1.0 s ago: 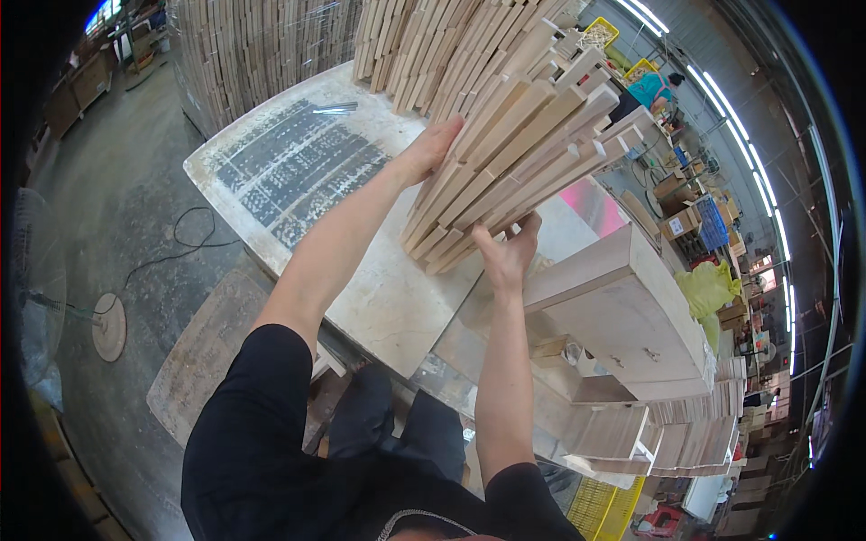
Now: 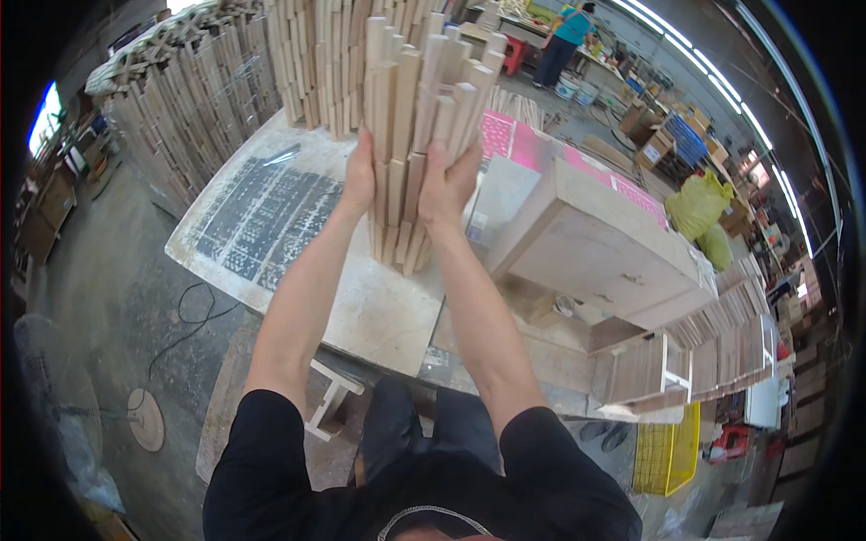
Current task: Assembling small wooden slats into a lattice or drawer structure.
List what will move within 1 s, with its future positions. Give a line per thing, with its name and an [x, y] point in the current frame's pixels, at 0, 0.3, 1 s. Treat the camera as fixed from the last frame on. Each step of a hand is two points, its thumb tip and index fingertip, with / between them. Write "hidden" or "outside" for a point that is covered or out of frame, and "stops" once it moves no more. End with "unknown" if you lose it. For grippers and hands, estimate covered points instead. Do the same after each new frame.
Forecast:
left hand: [362, 132]/[388, 132] [351, 151]/[373, 144] [297, 221]/[294, 212]
right hand: [432, 145]/[478, 129] [460, 173]/[489, 167] [394, 381]/[397, 355]

